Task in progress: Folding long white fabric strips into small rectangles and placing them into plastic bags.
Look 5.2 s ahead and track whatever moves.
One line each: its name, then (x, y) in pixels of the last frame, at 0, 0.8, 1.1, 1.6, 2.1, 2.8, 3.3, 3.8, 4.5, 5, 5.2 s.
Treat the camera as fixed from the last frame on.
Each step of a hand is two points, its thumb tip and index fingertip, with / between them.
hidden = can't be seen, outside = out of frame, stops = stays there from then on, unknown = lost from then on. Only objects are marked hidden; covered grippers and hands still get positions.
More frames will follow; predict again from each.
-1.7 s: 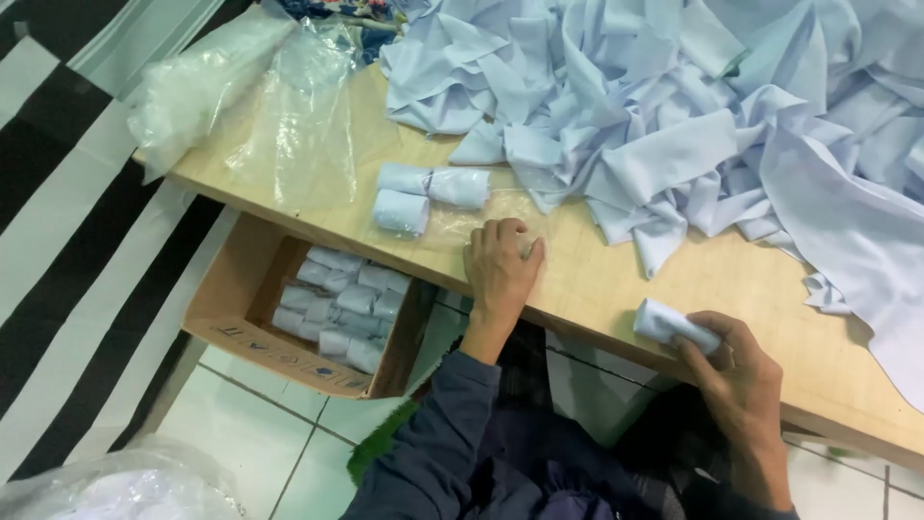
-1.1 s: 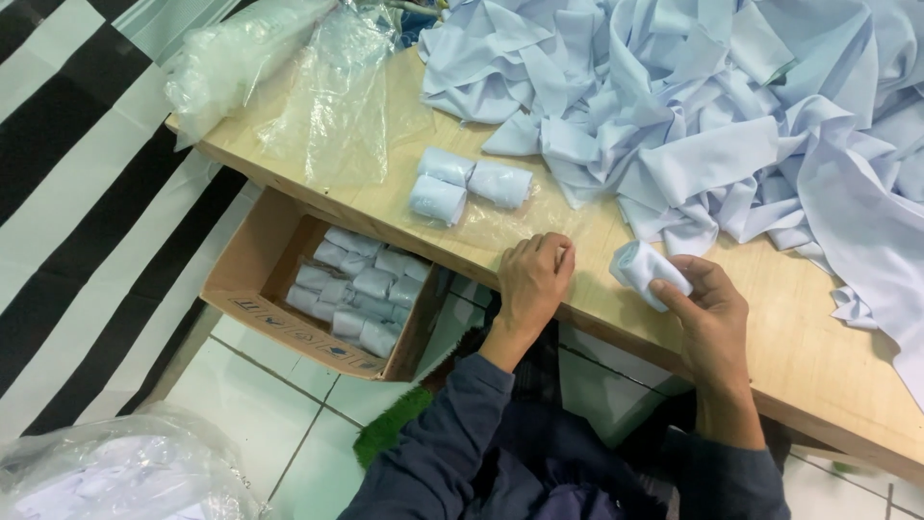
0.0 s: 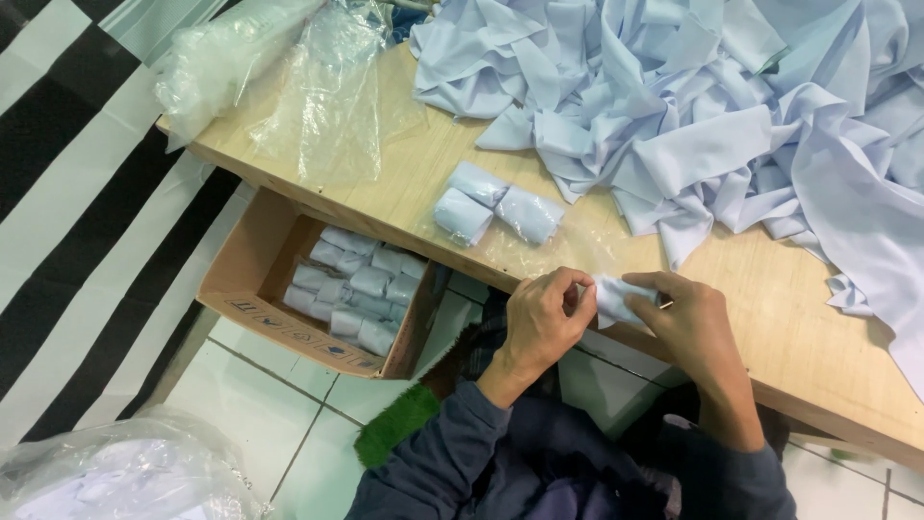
rolled white fabric bundle: (621, 300) (545, 261) (538, 258) (510, 247) (503, 241) (501, 261) (501, 263) (429, 271) (337, 319) hidden hidden
clear plastic bag of fabric rolls: (513, 224) (515, 230) (514, 227) (514, 228) (515, 230) (513, 246) (515, 244) (448, 245) (333, 297) (312, 299) (318, 304)
left hand: (595, 285)/(588, 284) (600, 289)/(594, 291) (599, 291)/(595, 290) (590, 296)/(588, 293) (542, 279)/(553, 247) (522, 299)/(492, 285) (521, 312)/(525, 303) (413, 294)/(436, 278) (336, 310)/(301, 303) (330, 323)/(284, 316) (342, 309)/(303, 313)
right hand: (633, 304)/(629, 281) (579, 271)/(573, 265) (561, 266)/(576, 251) (545, 276)/(547, 278) (610, 278)/(598, 283) (565, 274)/(581, 252) (590, 275)/(577, 267) (502, 269)/(508, 284) (381, 302)/(360, 296) (357, 298)/(335, 300) (360, 301)/(341, 302)

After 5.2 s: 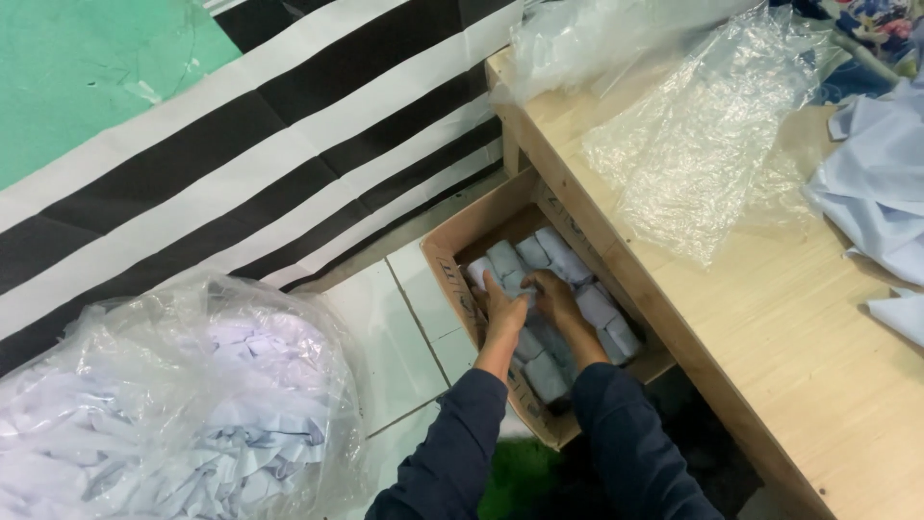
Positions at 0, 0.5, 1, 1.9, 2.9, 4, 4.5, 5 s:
clear plastic bag of fabric rolls: (501, 274) (518, 276) (542, 267) hidden hidden hidden hidden hidden
empty clear plastic bag: (707, 147) (707, 147) (707, 147) (857, 364) (807, 318) (778, 305) stops
left hand: (520, 293)/(482, 272) (548, 292)/(520, 275) (561, 281)/(560, 264) (811, 462)/(809, 439) outside outside outside (907, 488)/(887, 474)
right hand: (538, 295)/(521, 285) (569, 274)/(551, 263) (692, 285)/(703, 271) (870, 477)/(878, 460) outside outside outside outside

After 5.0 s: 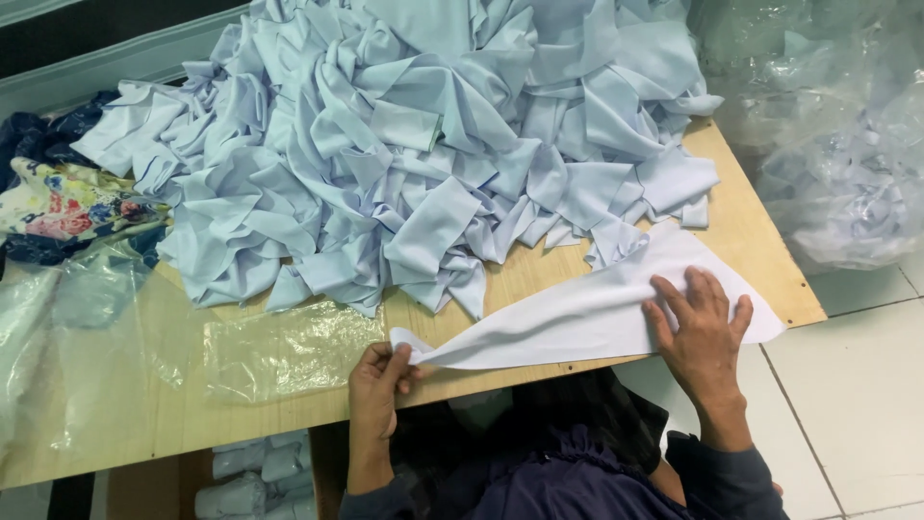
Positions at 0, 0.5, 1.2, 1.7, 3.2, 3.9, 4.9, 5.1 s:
long tapered white fabric strip: (599, 315) (532, 324) (591, 309) stops
curved white fabric piece: (653, 65) (653, 65) (641, 68) (618, 110) (549, 309) (583, 341) (548, 289) (547, 288)
left hand: (404, 351)/(402, 351) (348, 344)/(351, 354) (528, 289)/(523, 273) (524, 283)/(526, 271) (529, 319)/(536, 278) (472, 378)/(487, 351) (450, 300)/(457, 277) (457, 307)/(454, 280)
right hand: (645, 307)/(656, 279) (595, 319)/(605, 286) (653, 112)/(652, 92) (644, 130)/(641, 122) (596, 262)/(576, 260) (688, 309)/(670, 292) (638, 256)/(644, 252) (647, 250)/(653, 235)

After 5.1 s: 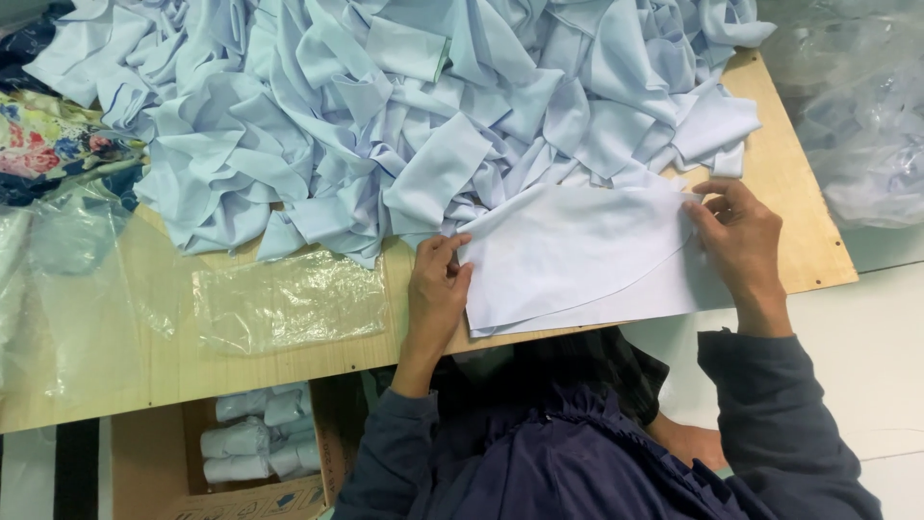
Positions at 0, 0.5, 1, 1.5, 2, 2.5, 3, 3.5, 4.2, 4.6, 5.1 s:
long tapered white fabric strip: (671, 293) (642, 304) (692, 297) (685, 298) (631, 264) (551, 287) (555, 283) (555, 281) (553, 286) stops
curved white fabric piece: (572, 250) (567, 253) (589, 261) (589, 264) (559, 274) (528, 278) (539, 275) (542, 274) (542, 270) (544, 286) (543, 285)
left hand: (471, 270)/(469, 240) (498, 325)/(493, 301) (525, 358)/(518, 328) (523, 359)/(518, 331) (517, 357)/(515, 333) (516, 352)/(511, 324) (537, 362)/(526, 312) (505, 345)/(518, 326) (499, 334)/(502, 323) (486, 364)/(507, 343) (497, 291)/(463, 275)
right hand: (689, 209)/(697, 191) (667, 268)/(663, 252) (744, 263)/(742, 248) (710, 249)/(742, 244) (649, 259)/(660, 251) (559, 271)/(557, 254) (601, 271)/(595, 265) (600, 346)/(591, 310) (618, 303)/(613, 298) (639, 342)/(608, 326) (583, 257)/(601, 242)

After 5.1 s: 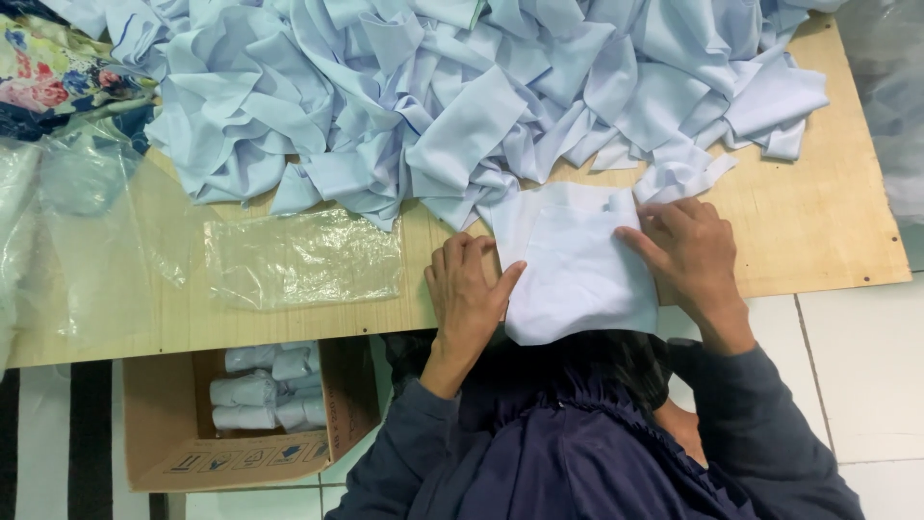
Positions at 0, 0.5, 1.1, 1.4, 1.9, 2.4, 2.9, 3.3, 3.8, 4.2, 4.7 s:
long tapered white fabric strip: (580, 267) (580, 265) (590, 286) (592, 287) (596, 288) (623, 289) (618, 272) (623, 247) (631, 250) (622, 270) (604, 269)
curved white fabric piece: (576, 260) (576, 258) (586, 289) (589, 293) (593, 297) (620, 298) (621, 295) (625, 289) (623, 287) (615, 288) (611, 280)
left hand: (527, 263)/(491, 242) (519, 251)/(505, 237) (507, 251)/(512, 252) (508, 244)/(522, 224) (523, 259)/(532, 237) (584, 275)/(602, 249) (589, 263)/(604, 253) (583, 274)/(602, 253) (589, 266)/(596, 242) (571, 254)/(573, 221) (567, 328)/(577, 316)
right hand: (622, 233)/(644, 218) (622, 238)/(636, 210) (660, 235)/(641, 238) (668, 232)/(644, 234) (681, 256)/(650, 254) (631, 231)/(633, 210) (616, 139)/(625, 130) outside (733, 26)/outside (672, 234)/(696, 204) (643, 238)/(661, 195)

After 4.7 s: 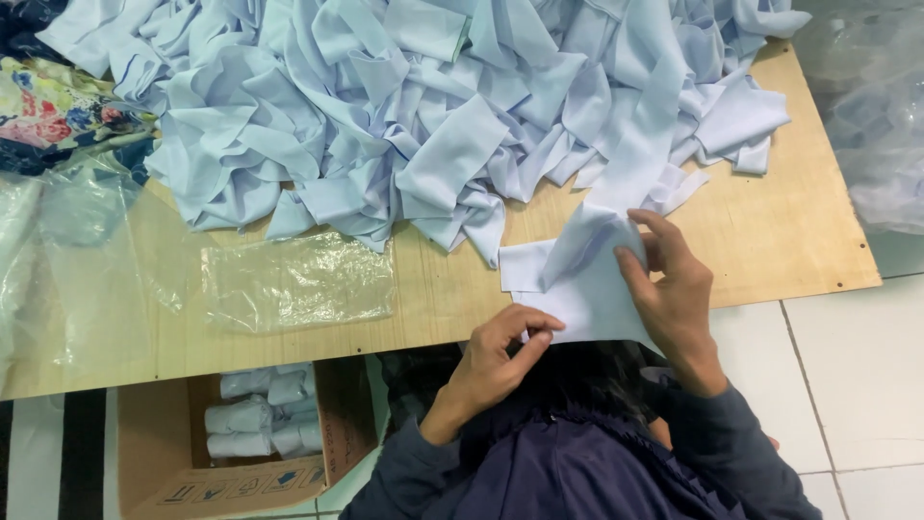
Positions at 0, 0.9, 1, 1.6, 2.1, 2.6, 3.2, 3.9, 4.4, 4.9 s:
long tapered white fabric strip: (585, 282) (553, 305) (565, 285) (563, 259) (561, 237) (605, 255) (593, 269) (569, 265) (579, 261) (685, 261)
curved white fabric piece: (592, 292) (559, 326) (585, 303) (592, 268) (611, 247) (715, 218) (708, 221) (687, 230) (681, 221) (656, 195)
left hand: (552, 340)/(561, 328) (467, 290)/(514, 271) (432, 277)/(481, 249) (483, 215)/(485, 233) (451, 213)/(447, 232) (405, 219)/(400, 228) (377, 322)/(384, 325) (371, 268)/(374, 277) (492, 228)/(501, 235) (808, 193)/(835, 191)
right hand: (620, 252)/(633, 211) (603, 286)/(606, 219) (628, 279)/(624, 219) (583, 280)/(603, 245) (607, 267)/(601, 262) (802, 201)/(815, 171) (791, 211)/(802, 189) (620, 264)/(624, 259) (671, 249)/(656, 236) (704, 269)/(718, 232)

